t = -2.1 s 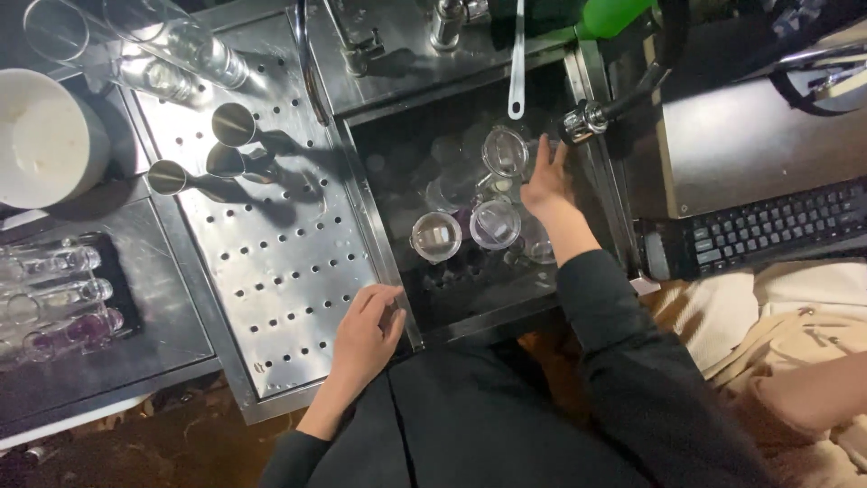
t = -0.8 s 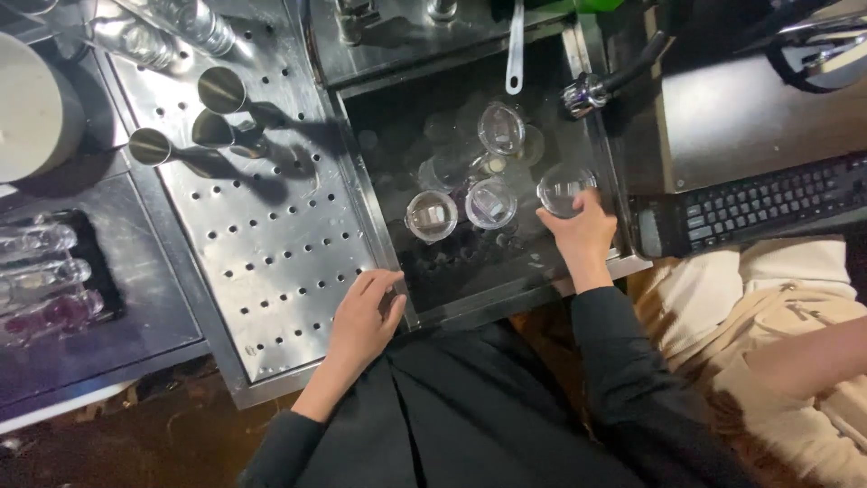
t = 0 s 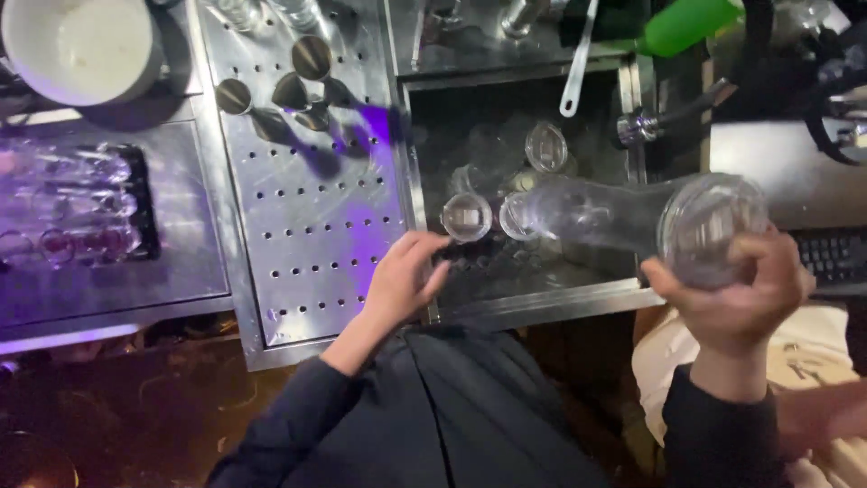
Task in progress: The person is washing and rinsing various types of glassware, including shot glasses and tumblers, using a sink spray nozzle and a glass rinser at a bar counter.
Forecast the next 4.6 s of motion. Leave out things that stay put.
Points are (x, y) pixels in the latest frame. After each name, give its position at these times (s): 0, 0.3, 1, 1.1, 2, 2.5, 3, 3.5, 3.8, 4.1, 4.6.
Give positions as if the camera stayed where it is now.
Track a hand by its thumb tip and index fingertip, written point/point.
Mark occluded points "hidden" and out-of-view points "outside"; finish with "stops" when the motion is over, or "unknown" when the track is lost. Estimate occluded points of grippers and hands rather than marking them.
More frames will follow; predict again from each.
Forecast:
tall clear tumbler: (623, 217) (466, 226) (302, 136) (296, 128) (306, 130) stops
clear round plastic lid: (713, 230) (514, 229) (266, 100) (255, 94) stops
clear tray of shot glasses: (501, 258) (501, 258) (501, 258) (501, 258) (501, 258) (500, 273) (501, 277) (493, 263) (499, 271) (502, 261) (514, 257)
left hand: (447, 270)/(450, 245) (441, 245)/(425, 194) (331, 167)/(269, 137) (326, 162)/(270, 141) (395, 260)/(387, 242) (386, 259)/(377, 244) (383, 258)/(377, 240) (390, 264)/(387, 246) (400, 268)/(396, 249) (406, 263)/(400, 247) (411, 263)/(409, 247)
right hand: (651, 262)/(732, 257) (515, 272)/(554, 206) (350, 210)/(332, 115) (432, 226)/(412, 154) (529, 265)/(529, 260) (547, 294)/(539, 282) (567, 284)/(569, 275) (566, 265)/(547, 261) (580, 275)/(563, 270) (577, 274)/(565, 264) (589, 267)/(583, 249)

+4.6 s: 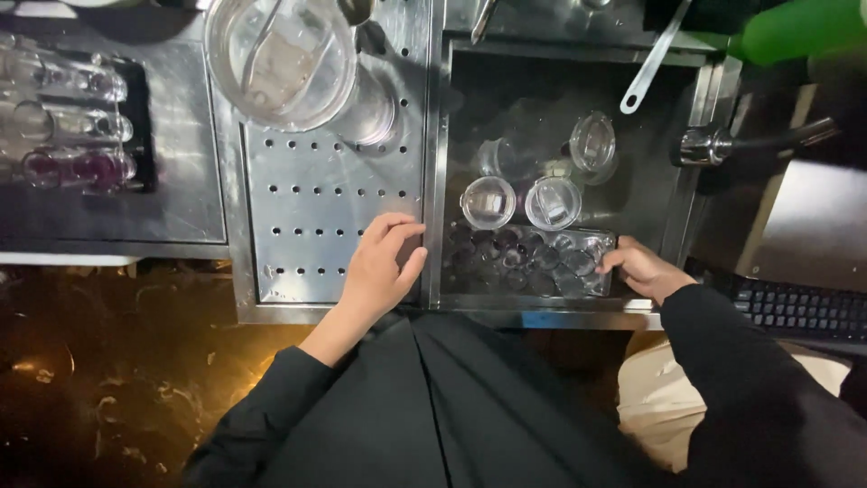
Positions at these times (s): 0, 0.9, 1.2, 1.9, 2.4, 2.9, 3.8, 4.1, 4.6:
clear tray of shot glasses: (531, 260) (557, 275) (572, 287) (513, 299) (368, 258) (123, 206) outside outside outside
left hand: (422, 248)/(423, 230) (431, 245)/(433, 229) (433, 249)/(436, 233) (372, 254)/(390, 256) (193, 247)/(224, 231) outside outside outside outside
right hand: (602, 272)/(600, 251) (651, 299)/(627, 271) (675, 317)/(662, 285) (623, 330)/(619, 320) (488, 264)/(491, 268) (251, 212)/(256, 210) outside outside (6, 358)/(0, 341)

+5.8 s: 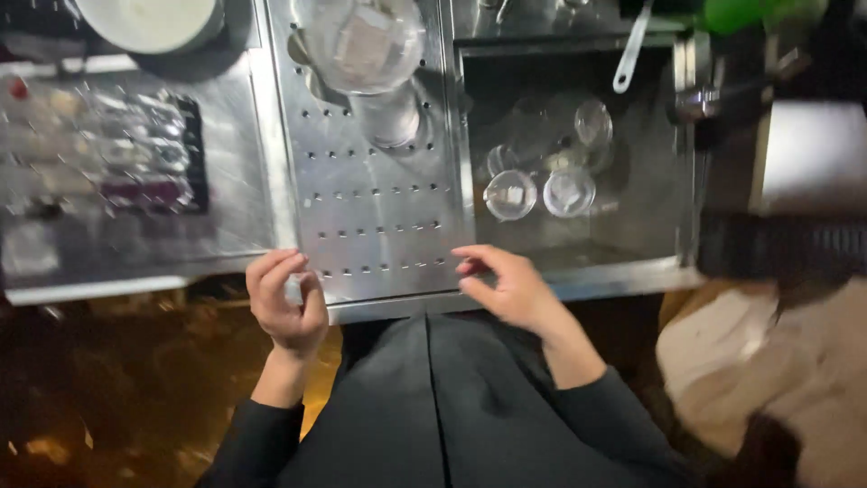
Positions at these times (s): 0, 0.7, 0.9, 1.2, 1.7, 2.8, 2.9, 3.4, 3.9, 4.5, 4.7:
clear round plastic lid: (509, 195) (514, 187) (506, 184) hidden hidden hidden hidden (519, 217) (495, 212) (496, 183) (495, 184)
clear round plastic lid: (569, 192) (569, 192) (569, 192) (569, 192) (569, 192) (569, 192) (569, 192) (569, 192) (558, 193) (548, 193) (548, 194)
clear round plastic lid: (593, 123) (575, 119) (565, 130) (563, 139) (532, 150) (478, 165) (476, 167) (557, 165) (543, 186) (500, 187) (496, 189)
left hand: (312, 270)/(305, 256) (511, 215)/(515, 181) (512, 215)/(519, 185) (513, 230)/(519, 174) (497, 263)/(512, 216) (505, 246)/(502, 229) (510, 249)/(505, 233) (527, 244)/(506, 194) (501, 212)/(490, 183) (503, 170)/(503, 175) (497, 178)/(499, 172)
right hand: (465, 280)/(459, 252) (552, 148)/(578, 99) (553, 162)/(566, 106) (553, 173)/(551, 119) (539, 182)/(518, 134) (482, 195)/(468, 149) (476, 195)/(464, 144) (553, 170)/(554, 146) (570, 157)/(533, 170) (538, 209)/(552, 177) (539, 215)/(560, 174)

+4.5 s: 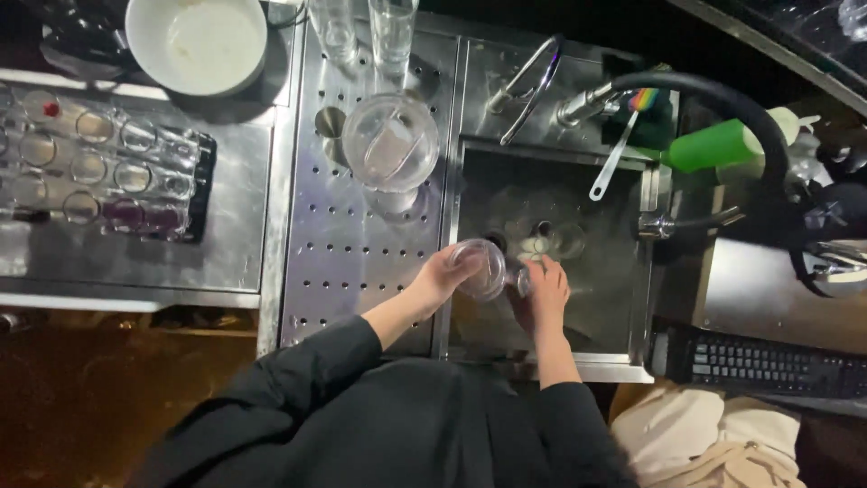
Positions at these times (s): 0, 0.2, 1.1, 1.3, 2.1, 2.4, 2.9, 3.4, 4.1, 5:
clear round plastic lid: (475, 268) (473, 269) (502, 229) (501, 224) (498, 214) (500, 219) (511, 212) (519, 196) (506, 186) (513, 204)
clear round plastic lid: (520, 278) (521, 279) (522, 273) (518, 270) (510, 264) (512, 269) (523, 264) (523, 248) (514, 242) (536, 244)
clear round plastic lid: (478, 270) (475, 270) (503, 230) (501, 224) (498, 214) (500, 219) (511, 212) (519, 196) (506, 186) (513, 204)
black spray hose with chrome nozzle: (772, 142) (772, 142) (772, 142) (772, 142) (688, 178) (667, 177) (667, 177) (680, 174) (697, 178) (701, 180)
left hand: (483, 257)/(482, 260) (477, 262)/(479, 256) (516, 226)/(500, 222) (515, 229)/(502, 229) (504, 224)/(495, 226) (508, 230)/(496, 228) (517, 223)/(506, 222) (530, 212)/(515, 211) (517, 205)/(499, 199) (518, 213)/(515, 214)
right hand: (509, 290)/(526, 263) (510, 297)/(533, 262) (513, 263)/(528, 259) (510, 259)/(522, 254) (634, 196)/(620, 215) (592, 112)/(599, 110) (616, 142)/(644, 117) (598, 260)/(579, 237) (573, 256)/(581, 249) (524, 244)/(536, 231)

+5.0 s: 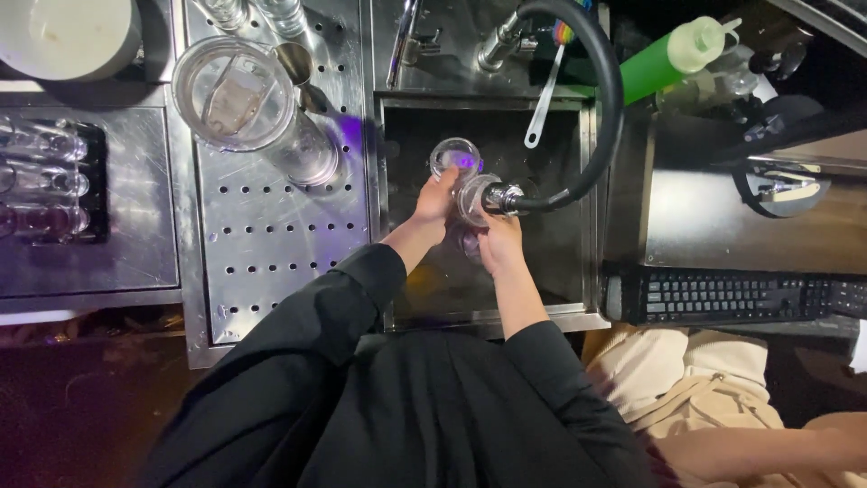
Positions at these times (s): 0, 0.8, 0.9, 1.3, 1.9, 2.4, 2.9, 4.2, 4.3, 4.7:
clear round plastic lid: (233, 94) (233, 94) (233, 94) (233, 94) (233, 94) (357, 166) (482, 228) (529, 118) (518, 95) (522, 83)
clear round plastic lid: (455, 161) (472, 241) (470, 235) (458, 231) hidden hidden (396, 213) (530, 117) (519, 95) (524, 82)
clear round plastic lid: (481, 199) (474, 244) (471, 238) (458, 231) hidden hidden (396, 213) (530, 117) (519, 95) (524, 82)
clear round plastic lid: (455, 161) hidden hidden hidden hidden hidden hidden hidden hidden (436, 189)
left hand: (461, 169)/(461, 172) (440, 217)/(446, 178) (432, 218)/(450, 191) (465, 262)/(461, 196) (434, 254)/(458, 230) (422, 260)/(419, 235) (400, 211)/(387, 182) (444, 194)/(477, 173) (441, 181)/(475, 167) (423, 221)/(447, 188)
right hand: (472, 202)/(485, 187) (464, 257)/(482, 220) (461, 258)/(478, 218) (456, 247)/(475, 208) (239, 162)/(225, 50) (357, 209)/(335, 109) (494, 224)/(483, 217) (540, 111)/(549, 98) (528, 90)/(535, 67) (529, 93)/(540, 67)

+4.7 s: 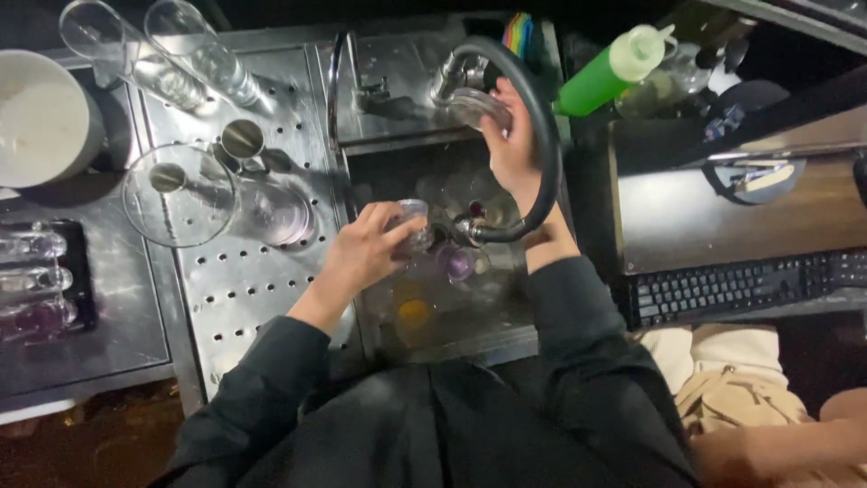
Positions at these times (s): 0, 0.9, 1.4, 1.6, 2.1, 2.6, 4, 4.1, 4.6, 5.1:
clear round plastic lid: (478, 108) (458, 271) (441, 286) (426, 262) (446, 259) (433, 206) (470, 210) (460, 213) (430, 245) (435, 258)
clear round plastic lid: (478, 108) (447, 282) (435, 304) (421, 278) (445, 269) (434, 211) (471, 211) (461, 214) (432, 247) (436, 260)
clear round plastic lid: (478, 108) (450, 276) (437, 295) (423, 270) (446, 265) (434, 211) (471, 211) (461, 214) (432, 247) (436, 260)
clear round plastic lid: (409, 225) (431, 305) (428, 328) (417, 303) (444, 290) (437, 226) (472, 219) (462, 222) (432, 253) (437, 268)
left hand: (403, 257)/(418, 223) (434, 335)/(433, 277) (431, 355)/(405, 241) (413, 325)/(380, 225) (409, 263)/(419, 220) (375, 182)/(447, 171) (396, 194)/(423, 188) (390, 195)/(425, 194) (379, 202)/(428, 206) (383, 214)/(432, 222)
right hand: (485, 118)/(492, 92) (475, 284)/(478, 268) (413, 352)/(478, 269) (409, 330)/(462, 235) (471, 304)/(430, 238) (449, 229)/(417, 227) (489, 238)/(436, 216) (457, 245)/(431, 227) (490, 267)/(427, 246) (491, 281)/(428, 246)

